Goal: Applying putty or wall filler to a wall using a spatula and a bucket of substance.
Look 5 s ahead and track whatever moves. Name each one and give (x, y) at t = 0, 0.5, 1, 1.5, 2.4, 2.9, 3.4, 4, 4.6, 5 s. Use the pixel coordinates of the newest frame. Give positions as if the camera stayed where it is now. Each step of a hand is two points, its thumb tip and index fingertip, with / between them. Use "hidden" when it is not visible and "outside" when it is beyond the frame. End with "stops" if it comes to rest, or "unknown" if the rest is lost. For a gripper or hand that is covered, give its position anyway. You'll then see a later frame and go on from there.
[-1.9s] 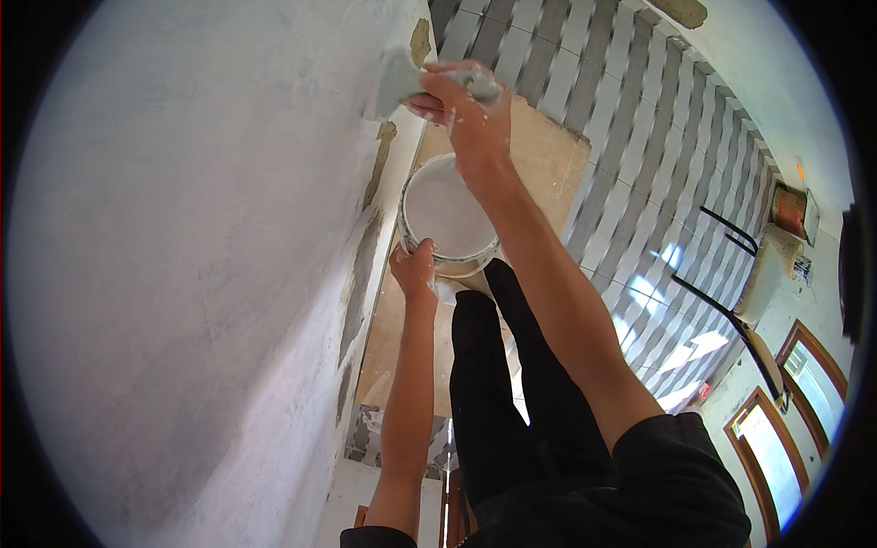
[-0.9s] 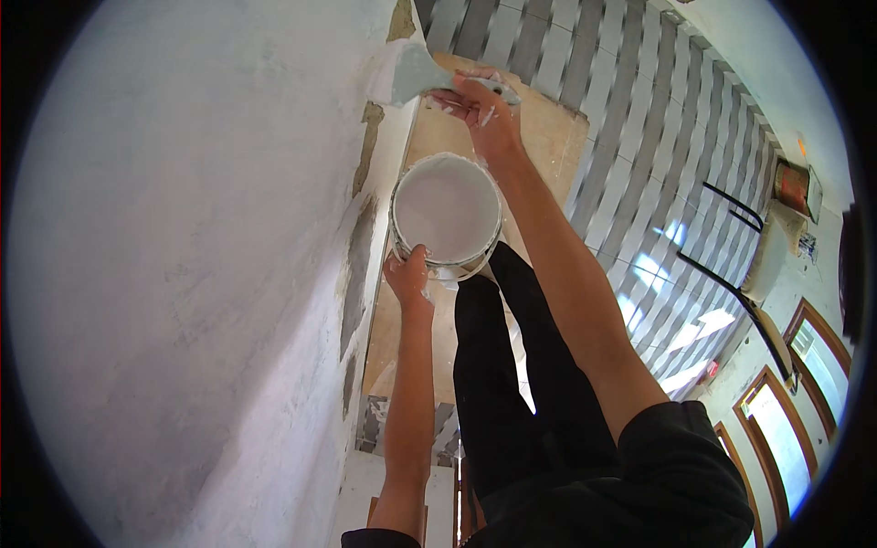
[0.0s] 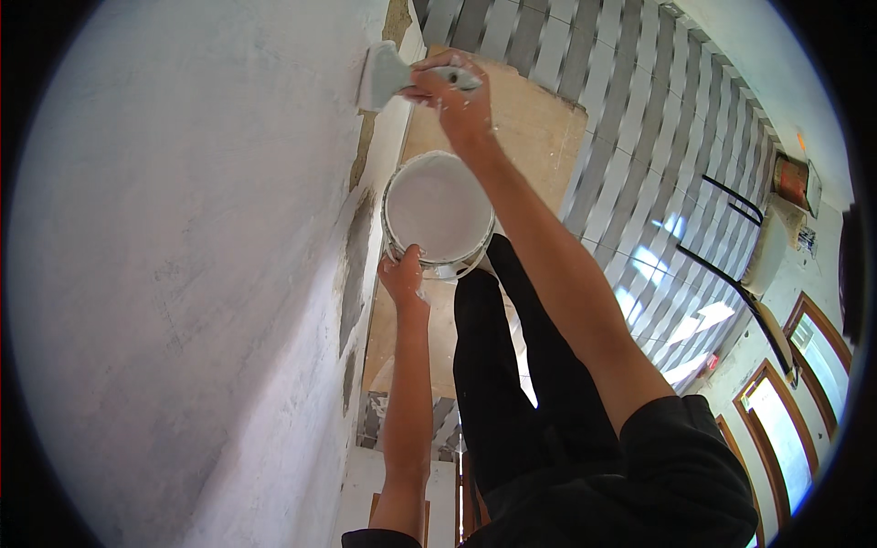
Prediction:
wide gray-green paintbrush: (401, 77) (351, 62) (414, 8) (360, 1) (421, 21) outside outside outside outside (438, 9)
bucket of white wall coating: (437, 211) (420, 229) (439, 223) (436, 233) (438, 228) (440, 228) (436, 222) (435, 224) stops
left hand: (414, 249)/(406, 241) (413, 253)/(411, 250) (413, 262)/(409, 260) (410, 272)/(407, 270) (412, 271)/(404, 264) (411, 270)/(407, 268) (407, 264)/(401, 263) (406, 267)/(399, 258) (403, 271)/(396, 265) (403, 273)/(394, 267)
right hand: (423, 71)/(422, 70) (390, 59)/(378, 55) (481, 15)/(471, 6) outside (456, 22)/(458, 19) outside outside outside outside (459, 3)/outside

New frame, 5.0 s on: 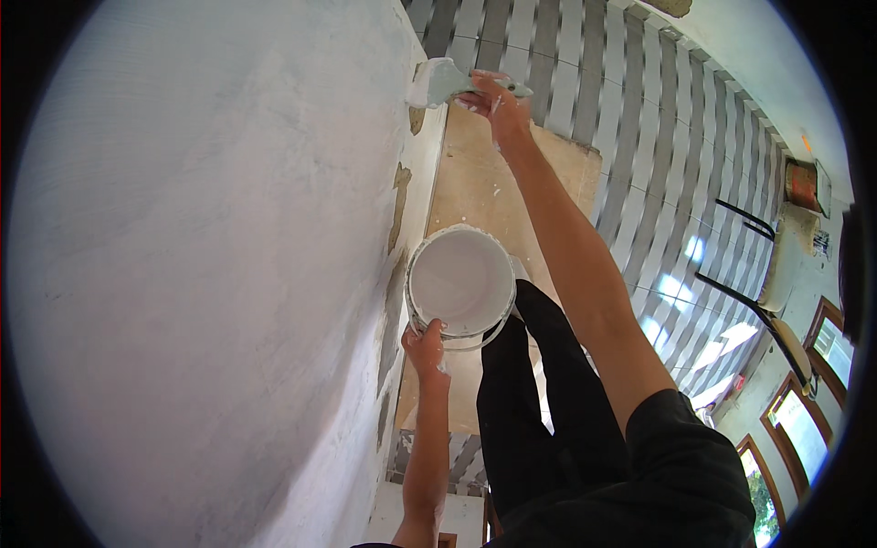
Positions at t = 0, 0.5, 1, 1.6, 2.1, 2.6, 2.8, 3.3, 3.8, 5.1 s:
wide gray-green paintbrush: (459, 82) outside (428, 52) (442, 98) (409, 109) outside outside (403, 137) (415, 153) (235, 96)
bucket of white wall coating: (460, 282) (465, 289) (467, 290) (455, 306) (459, 309) (456, 312) (457, 312) (458, 315) (465, 322) (449, 338)
left hand: (438, 323)/(430, 318) (441, 330)/(433, 324) (440, 334)/(433, 331) (433, 348)/(427, 342) (437, 349)/(433, 350) (435, 351)/(428, 351) (437, 351)/(429, 352) (438, 354)/(432, 355) (442, 362)/(439, 361) (423, 379)/(421, 379)
right hand: (477, 77)/(472, 71) outside unknown

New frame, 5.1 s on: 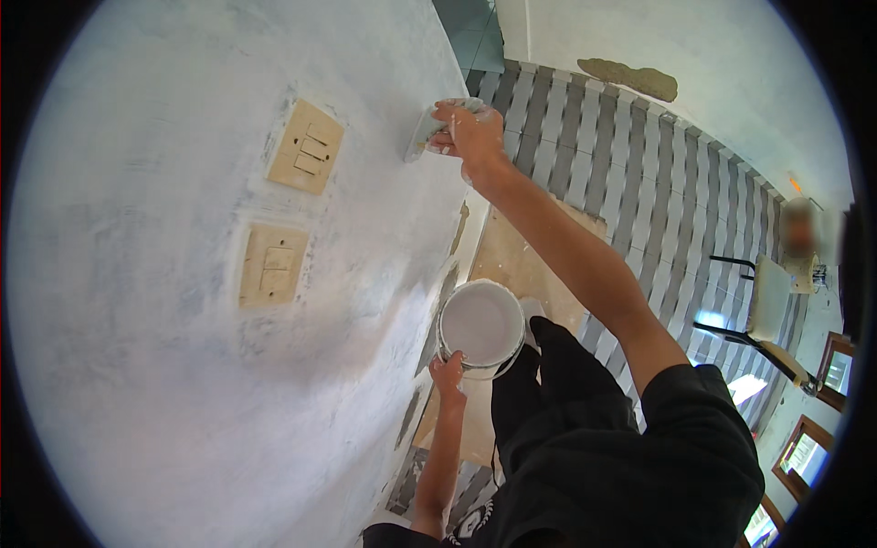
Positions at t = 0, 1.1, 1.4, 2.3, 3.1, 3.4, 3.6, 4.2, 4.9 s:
wide gray-green paintbrush: (432, 125) (464, 184) (424, 162) (446, 167) (406, 111) (406, 118) (425, 141) (460, 187) (405, 131)
bucket of white wall coating: (481, 323) (459, 333) (450, 333) (425, 352) (425, 357) (424, 361) (424, 365) (429, 376) (414, 383)
left hand: (457, 354)/(455, 357) (442, 364)/(437, 366) (434, 365)/(430, 366) (408, 379)/(402, 377) (405, 385)/(399, 380) (405, 391)/(400, 384) (405, 394)/(401, 388) (409, 405)/(406, 400) (391, 410)/(388, 405)
right hand: (445, 114)/(439, 108) (471, 183)/(466, 180) (430, 157)/(423, 153) (449, 159)/(448, 158) (414, 106)/(411, 102) (423, 120)/(418, 109) (438, 140)/(436, 133) (461, 176)/(459, 177) (414, 116)/(411, 114)

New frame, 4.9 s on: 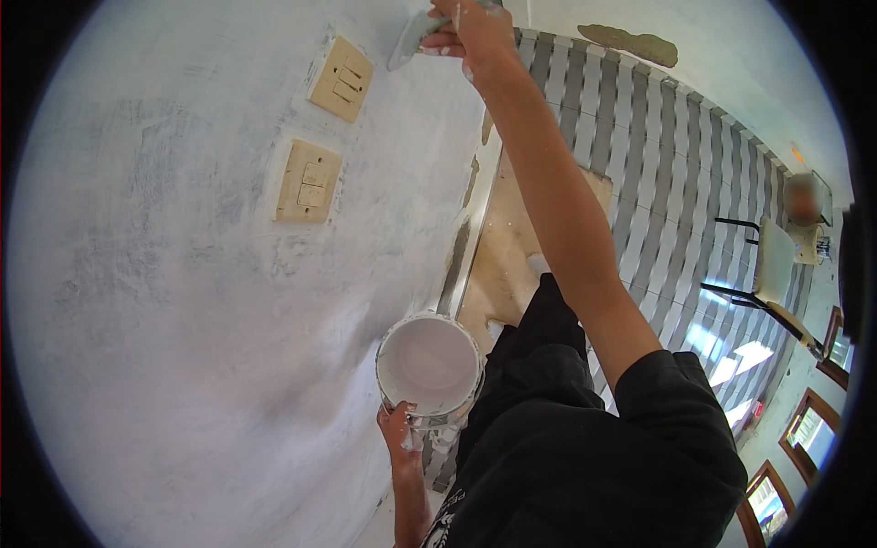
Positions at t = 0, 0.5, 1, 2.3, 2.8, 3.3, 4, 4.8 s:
wide gray-green paintbrush: (425, 25) outside outside (435, 44) (443, 59) (465, 30) (431, 37) (478, 142)
bucket of white wall coating: (429, 366) (427, 363) (434, 364) (458, 358) (459, 358) (466, 353) (460, 354) (450, 360)
left hand: (404, 402)/(399, 397) (400, 398)/(396, 392) (409, 401)/(405, 392) (436, 402)/(434, 395) (437, 402)/(431, 394) (443, 398)/(438, 388) (440, 402)/(435, 393) (427, 399)/(423, 393)
right hand: (440, 4)/(432, 7) outside outside (451, 51)/(440, 39) (457, 70)/(448, 58) (479, 36)/(472, 25) (451, 49)/(443, 37) (480, 135)/(477, 133)

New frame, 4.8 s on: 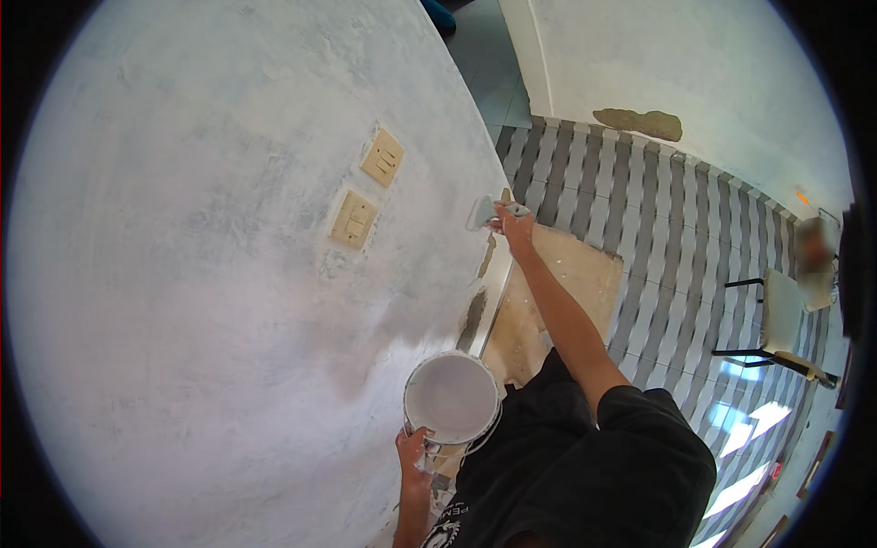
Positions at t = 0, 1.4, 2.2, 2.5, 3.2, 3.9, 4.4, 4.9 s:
wide gray-green paintbrush: (492, 211) (521, 333) (466, 370) (463, 382) (498, 379) (512, 337) (501, 316) (452, 259)
bucket of white wall coating: (451, 399) (472, 386) (471, 389) (470, 383) (472, 368) (474, 326) (472, 325) (465, 316)
left hand: (425, 432)/(422, 426) (437, 402)/(432, 401) (442, 401)/(438, 393) (440, 398)/(435, 400) (442, 385)/(437, 390) (448, 348)/(445, 344) stops
right hand: (494, 205)/(492, 203) (540, 333)/(526, 319) (458, 374)/(464, 367) (466, 380)/(466, 378) (509, 373)/(506, 368) (529, 334)/(523, 331) (523, 312)/(515, 307) (472, 258)/(461, 252)

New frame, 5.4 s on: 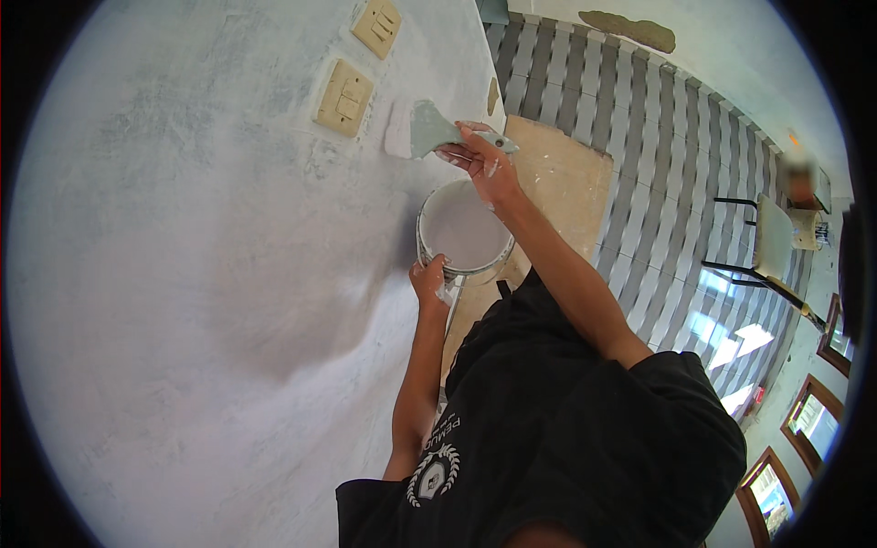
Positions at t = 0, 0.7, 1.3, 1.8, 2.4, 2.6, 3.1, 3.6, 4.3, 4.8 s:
wide gray-green paintbrush: (445, 133) (433, 137) (439, 131) (430, 121) (434, 134) (452, 156) (454, 135) (472, 141) (465, 123) (490, 160)
bucket of white wall coating: (465, 227) (462, 247) (469, 262) (461, 275) (458, 289) (457, 294) (456, 299) (455, 301) (454, 305) (456, 311)
left hand: (444, 257)/(438, 251) (441, 276)/(434, 271) (447, 292)/(440, 286) (440, 306)/(434, 300) (436, 319)/(433, 314) (437, 322)/(432, 317) (435, 328)/(428, 324) (436, 331)/(425, 327) (431, 336)/(426, 329) (433, 340)/(426, 332)
right hand: (468, 130)/(457, 125) (457, 134)/(445, 128) (463, 133)/(451, 127) (458, 123)/(445, 116) (456, 135)/(444, 127) (471, 155)/(461, 149) (470, 138)/(460, 130) (481, 139)/(476, 136) (485, 130)/(478, 122) (493, 161)/(490, 157)

